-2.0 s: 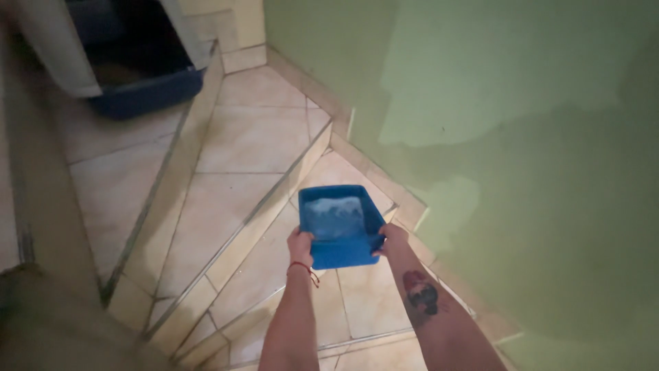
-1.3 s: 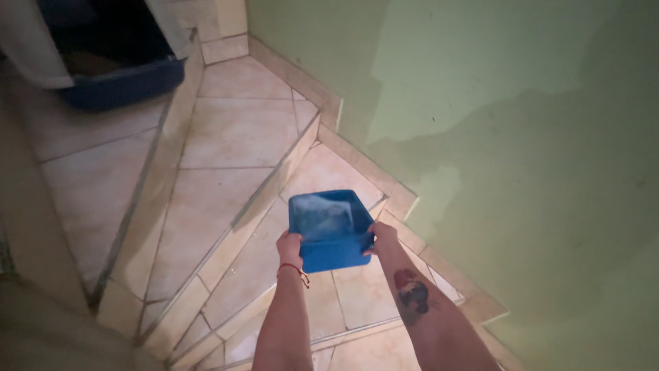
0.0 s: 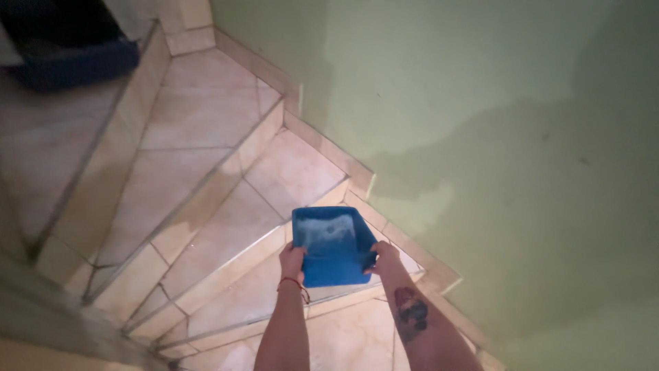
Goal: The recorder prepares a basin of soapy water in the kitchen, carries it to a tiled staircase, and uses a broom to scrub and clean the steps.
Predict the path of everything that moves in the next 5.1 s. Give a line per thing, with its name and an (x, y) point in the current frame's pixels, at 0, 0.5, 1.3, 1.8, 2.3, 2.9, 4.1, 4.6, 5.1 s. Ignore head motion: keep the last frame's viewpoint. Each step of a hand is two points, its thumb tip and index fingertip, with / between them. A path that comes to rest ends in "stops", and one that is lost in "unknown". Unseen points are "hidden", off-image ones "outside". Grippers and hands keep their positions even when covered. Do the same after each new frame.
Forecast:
blue plastic basin: (334, 245) (338, 256) (335, 272) (324, 295) (328, 302) outside outside outside outside
left hand: (304, 251)/(302, 239) (311, 255)/(310, 247) (305, 274)/(307, 261) (292, 288)/(294, 278) (294, 304)/(297, 286) outside/(295, 359) outside outside outside
right hand: (371, 251)/(374, 249) (374, 251)/(377, 252) (369, 292)/(374, 288) (356, 302)/(366, 300) (368, 325)/(371, 322) outside outside outside outside

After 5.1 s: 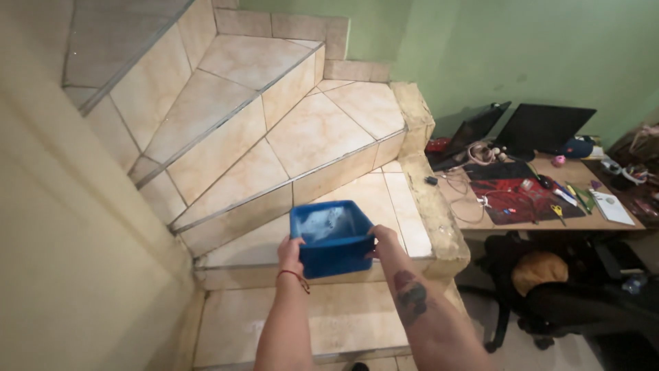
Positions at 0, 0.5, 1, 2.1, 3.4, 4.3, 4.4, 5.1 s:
blue plastic basin: (331, 238) (332, 254) (341, 259) (345, 262) (332, 324) (339, 333) (338, 336) (335, 341)
left hand: (302, 240)/(301, 233) (302, 260)/(301, 254) (312, 266)/(312, 256) (319, 274)/(317, 258) (299, 322)/(298, 319) (307, 347)/(308, 326) stops
right hand: (369, 230)/(370, 231) (370, 257)/(371, 256) (377, 256)/(380, 256) (384, 269)/(384, 265) (368, 322)/(372, 310) (381, 343)/(383, 342) (379, 343)/(383, 342) (376, 351)/(378, 348)

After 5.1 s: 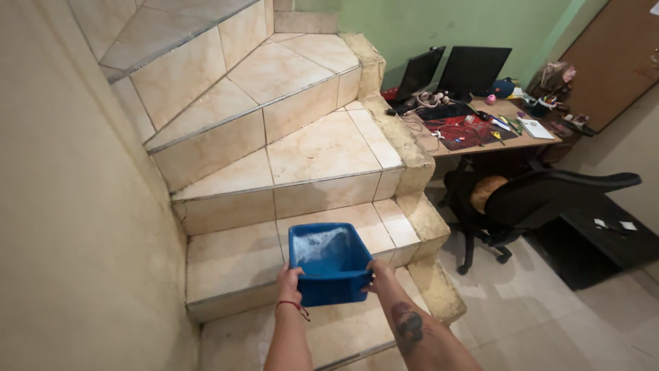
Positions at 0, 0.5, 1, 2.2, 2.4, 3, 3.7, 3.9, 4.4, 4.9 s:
blue plastic basin: (329, 263) (327, 264) (325, 264) (337, 333) (336, 357) outside outside outside outside outside
left hand: (302, 270)/(299, 255) (301, 275)/(299, 259) (294, 256)/(296, 255) (305, 341)/(299, 335) (303, 362)/(301, 352) outside outside outside outside outside
right hand: (367, 265)/(368, 264) (366, 269)/(368, 265) (357, 258)/(361, 255) (378, 328)/(377, 324) (376, 343)/(375, 337) (373, 367)/(373, 363) outside outside outside outside

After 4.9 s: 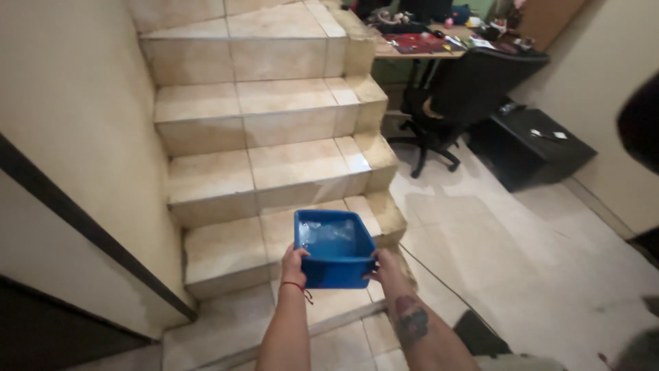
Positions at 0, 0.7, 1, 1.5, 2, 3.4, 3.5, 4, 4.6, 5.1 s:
blue plastic basin: (334, 247) (336, 251) (337, 246) (340, 273) (315, 331) outside outside outside outside outside
left hand: (307, 252)/(306, 239) (309, 254)/(307, 243) (309, 253)/(303, 238) (309, 279)/(308, 263) (284, 336)/(283, 318) outside outside outside outside outside
right hand: (373, 252)/(373, 249) (374, 242)/(374, 243) (375, 253)/(375, 251) (382, 280)/(383, 278) (360, 325)/(364, 322) outside outside outside outside outside

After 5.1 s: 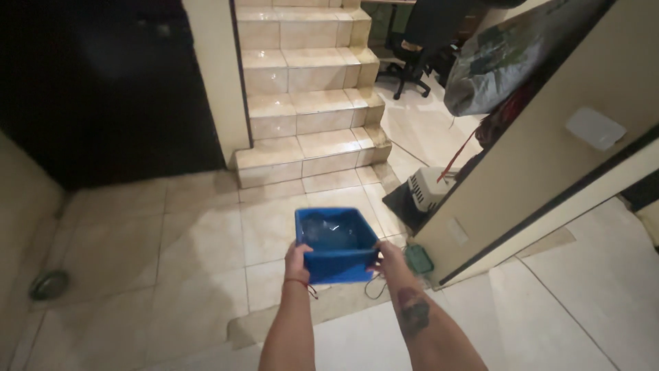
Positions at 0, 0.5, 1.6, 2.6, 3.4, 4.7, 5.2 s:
blue plastic basin: (336, 244) (316, 290) (297, 337) (284, 326) (319, 344) outside hidden
left hand: (308, 248)/(306, 234) (288, 292)/(286, 283) (263, 338)/(264, 329) (245, 327)/(249, 319) (280, 348)/(288, 321) outside unknown
right hand: (375, 246)/(376, 245) (357, 283)/(360, 283) (337, 330)/(346, 319) (320, 333)/(331, 317) outside outside unknown

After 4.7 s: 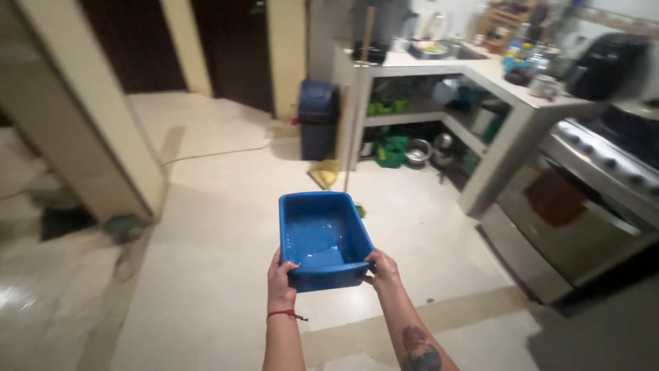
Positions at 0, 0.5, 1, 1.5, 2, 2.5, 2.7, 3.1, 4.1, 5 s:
blue plastic basin: (324, 239) (422, 219) (440, 178) (444, 125) (448, 83) (461, 43) (465, 26) (464, 17) (469, 15) (476, 6)
left hand: (295, 266)/(288, 242) (384, 241)/(378, 217) (403, 198)/(401, 179) (413, 143)/(414, 127) (422, 100)/(421, 87) (438, 55)/(437, 45) (441, 44)/(440, 35) (441, 37)/(441, 27) (443, 31)/(438, 29) (378, 56)/(367, 57)
right hand: (367, 260)/(365, 246) (455, 248)/(452, 236) (472, 215)/(473, 205) (472, 165)/(475, 157) (475, 117)/(474, 113) (484, 81)/(484, 80) (486, 64)/(487, 62) (484, 53)/(484, 51) (484, 46)/(486, 46) (393, 56)/(395, 56)

